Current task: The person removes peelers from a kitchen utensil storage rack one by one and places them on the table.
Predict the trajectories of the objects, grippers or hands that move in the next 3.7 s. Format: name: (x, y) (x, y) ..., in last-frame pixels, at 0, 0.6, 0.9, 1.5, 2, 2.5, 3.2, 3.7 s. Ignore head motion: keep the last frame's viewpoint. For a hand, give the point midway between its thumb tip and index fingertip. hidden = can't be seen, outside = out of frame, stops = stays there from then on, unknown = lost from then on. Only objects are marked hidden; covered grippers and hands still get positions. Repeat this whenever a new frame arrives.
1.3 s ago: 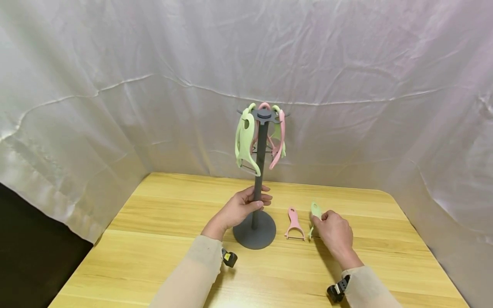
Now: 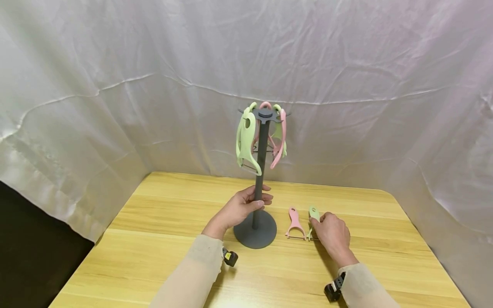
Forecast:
right hand: (317, 223) (317, 225) (317, 226) (317, 225) (317, 225) (318, 219) (316, 211) (316, 214)

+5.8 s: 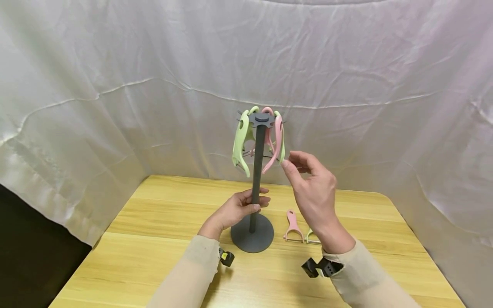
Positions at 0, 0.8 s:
right hand: (287, 158) (277, 146)

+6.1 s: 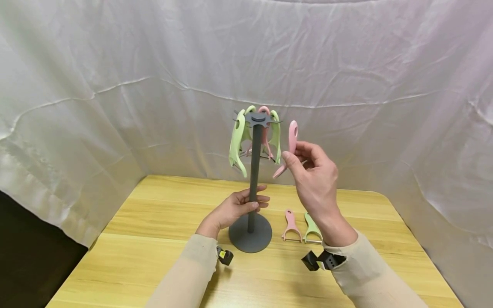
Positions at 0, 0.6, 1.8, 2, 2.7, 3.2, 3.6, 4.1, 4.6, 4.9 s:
pink peeler: (291, 150) (293, 161) (306, 191) (310, 194) (318, 202) (327, 215) (331, 222) (332, 225) stops
right hand: (288, 149) (291, 161) (306, 190) (309, 193) (318, 201) (328, 214) (332, 219) (334, 225) stops

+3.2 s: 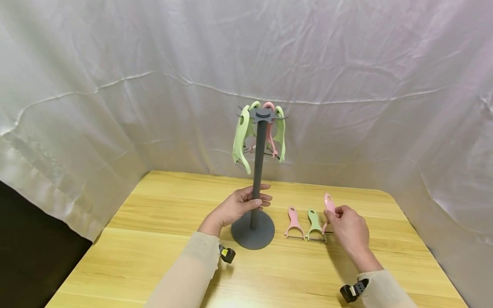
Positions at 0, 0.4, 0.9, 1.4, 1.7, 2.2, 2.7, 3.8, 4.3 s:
pink peeler: (330, 213) (335, 220) (336, 223) stops
right hand: (331, 212) (335, 217) (338, 223) (336, 225) stops

